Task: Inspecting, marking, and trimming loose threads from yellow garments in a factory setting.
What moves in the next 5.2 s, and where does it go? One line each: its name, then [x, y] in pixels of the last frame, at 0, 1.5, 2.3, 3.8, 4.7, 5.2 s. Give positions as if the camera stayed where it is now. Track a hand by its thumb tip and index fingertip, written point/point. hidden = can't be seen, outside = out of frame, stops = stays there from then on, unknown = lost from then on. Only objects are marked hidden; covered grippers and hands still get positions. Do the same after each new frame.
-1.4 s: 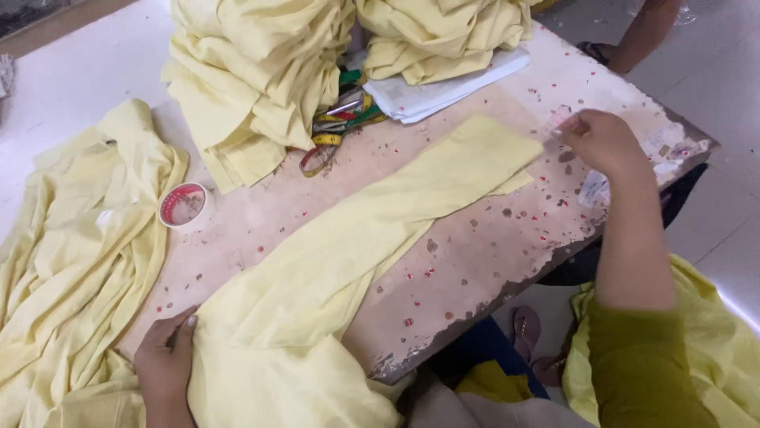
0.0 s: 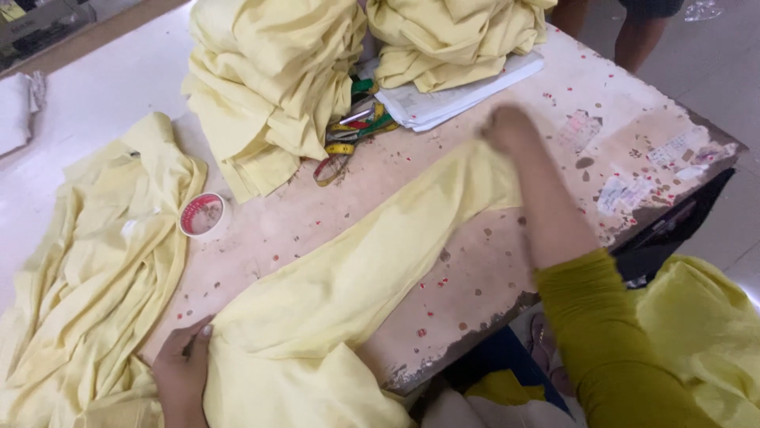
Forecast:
yellow long-sleeved shirt: [311, 321] [339, 323] [328, 323] [302, 334] [314, 325] [308, 334]
left hand: [203, 331]/[206, 319] [231, 279]/[235, 272] [250, 261]/[252, 251] [252, 257]/[254, 251] [252, 255]/[247, 245] [242, 258]/[236, 248]
right hand: [479, 130]/[494, 127] [577, 28]/[594, 12] [327, 369]/[296, 320] [318, 400]/[310, 406] [375, 222]/[385, 215] [397, 260]/[391, 255]

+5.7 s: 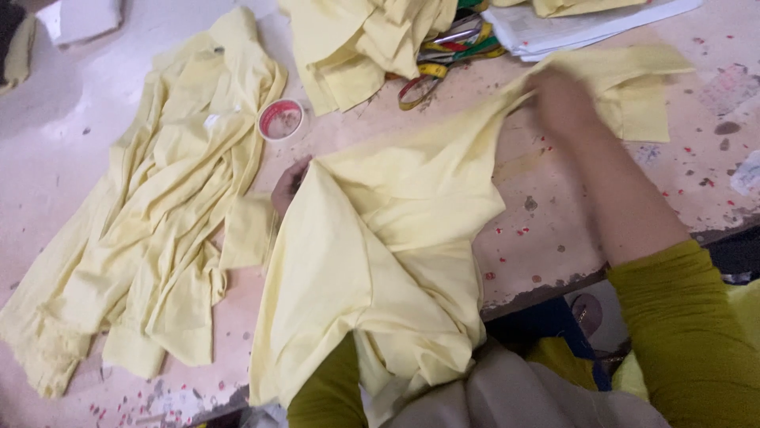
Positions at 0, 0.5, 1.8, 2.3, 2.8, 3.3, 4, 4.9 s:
yellow long-sleeved shirt: [380, 250] [382, 241] [372, 278] [435, 200] [414, 238] [402, 255] [390, 258] [389, 249]
left hand: [317, 174]/[313, 162] [310, 180]/[306, 168] [283, 223]/[261, 212] [366, 170]/[358, 161] [321, 202]/[327, 191] [308, 213]/[312, 201] [380, 224]/[378, 210] [382, 230]/[381, 210]
right hand: [541, 102]/[528, 89] [461, 119]/[476, 126] [323, 360]/[308, 288] [556, 113]/[559, 103] [573, 143]/[582, 111] [738, 56]/outside [648, 33]/outside [586, 29]/outside

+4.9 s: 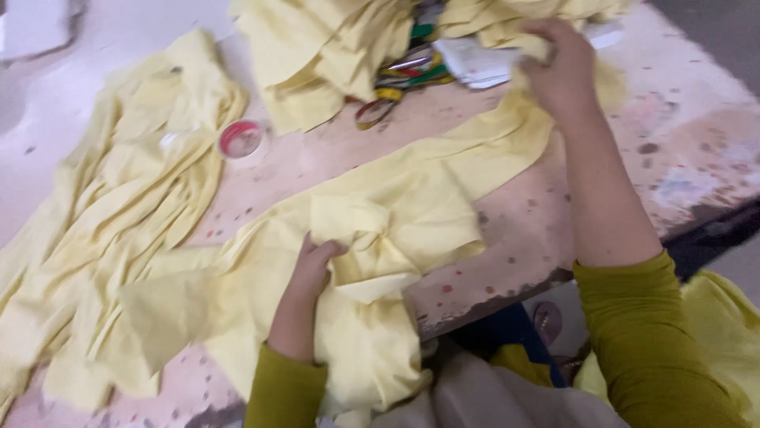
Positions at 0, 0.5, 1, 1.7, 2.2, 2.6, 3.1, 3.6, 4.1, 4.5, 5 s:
yellow long-sleeved shirt: [350, 267] [331, 284] [331, 283] [337, 283] [338, 279] [343, 277] [343, 267] [334, 278] [341, 272] [328, 270] [323, 272]
left hand: [345, 249]/[344, 229] [319, 244]/[320, 214] [341, 256]/[354, 240] [345, 209]/[345, 202] [311, 179]/[315, 168] [341, 236]/[356, 228] [339, 257]/[362, 247] [317, 213]/[307, 197] [359, 254]/[354, 223] [302, 234]/[303, 228] [272, 234]/[276, 230]
right hand: [524, 66]/[519, 37] [392, 269]/[373, 254] [351, 233]/[356, 214] [384, 259]/[376, 254] [388, 247]/[384, 239] [379, 228]/[372, 210] [376, 232]/[369, 227] [368, 250]/[363, 246] [371, 231]/[365, 217] [392, 209]/[401, 193] [393, 205]/[401, 200]

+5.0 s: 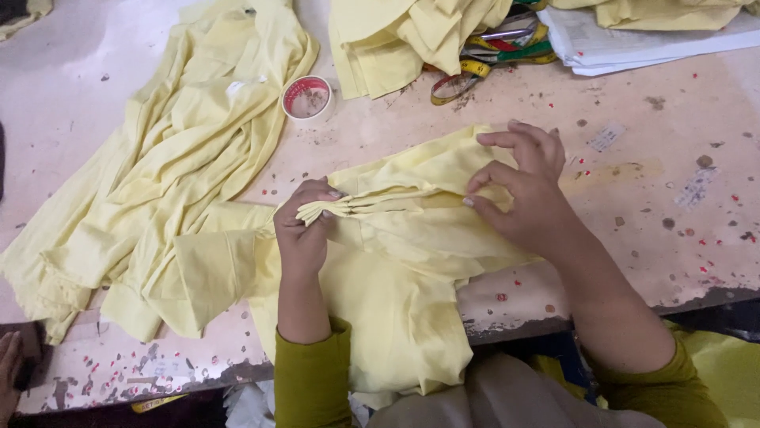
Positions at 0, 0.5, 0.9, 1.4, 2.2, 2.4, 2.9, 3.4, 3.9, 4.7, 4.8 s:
yellow long-sleeved shirt: [380, 256] [380, 256] [383, 256] [386, 262] [390, 255] [390, 258] [393, 257] [396, 252] [395, 247] [394, 262] [395, 265]
left hand: [334, 207]/[337, 202] [326, 208]/[328, 203] [335, 206]/[334, 199] [398, 240]/[387, 203] [387, 219]/[369, 186] [394, 226]/[366, 192] [385, 214]/[381, 206] [386, 235]/[390, 252] [382, 237]/[377, 252] [392, 211]/[382, 178] [390, 211]/[381, 184]
right hand: [468, 197]/[479, 192] [467, 206]/[474, 207] [475, 194]/[476, 194] [463, 204]/[462, 200] [477, 191]/[483, 193] [477, 187]/[483, 187] [477, 210]/[470, 169] [493, 230]/[490, 174] [501, 220]/[501, 211] [484, 164]/[471, 165] [495, 104]/[490, 103]

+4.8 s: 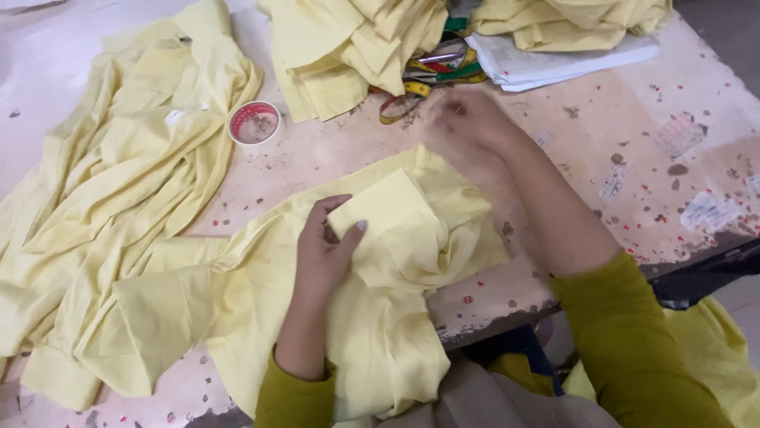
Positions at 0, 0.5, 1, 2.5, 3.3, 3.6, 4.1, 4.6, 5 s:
yellow long-sleeved shirt: [362, 279] [337, 275] [339, 288] [364, 264] [361, 258] stops
thread snips: hidden hidden [401, 141] [472, 218] [436, 242] [427, 237] stops
left hand: [352, 227]/[340, 200] [328, 221]/[320, 201] [346, 224]/[322, 194] [393, 239]/[387, 255] [396, 240]/[385, 238] stops
right hand: [438, 118]/[434, 117] [376, 113]/[371, 96] [417, 171]/[417, 165] [434, 230]/[430, 232] [443, 240]/[440, 239] [434, 241]/[436, 239] [437, 238]/[439, 239] [430, 237]/[434, 240] [430, 236]/[434, 240]

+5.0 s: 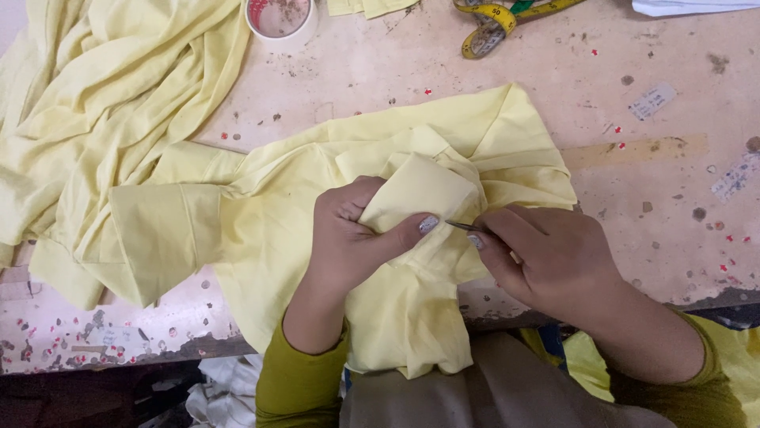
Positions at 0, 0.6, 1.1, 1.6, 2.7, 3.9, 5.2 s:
yellow long-sleeved shirt: [382, 232] [376, 234] [370, 238] [386, 224] [386, 226] [383, 232] [397, 221]
thread snips: [470, 227] [469, 234] [467, 226] [466, 225] [463, 221] [494, 206] [480, 205]
left hand: [429, 221]/[411, 214] [424, 228]/[404, 233] [410, 206]/[362, 234] [422, 216]/[402, 224] [422, 209]/[389, 230] [424, 227]/[434, 198] [439, 206]/[438, 192]
right hand: [476, 229]/[479, 232] [478, 231]/[465, 260] [475, 234]/[477, 233] [474, 233]/[477, 230] [472, 230]/[472, 227] [455, 220]/[478, 213] [484, 210]/[491, 210]

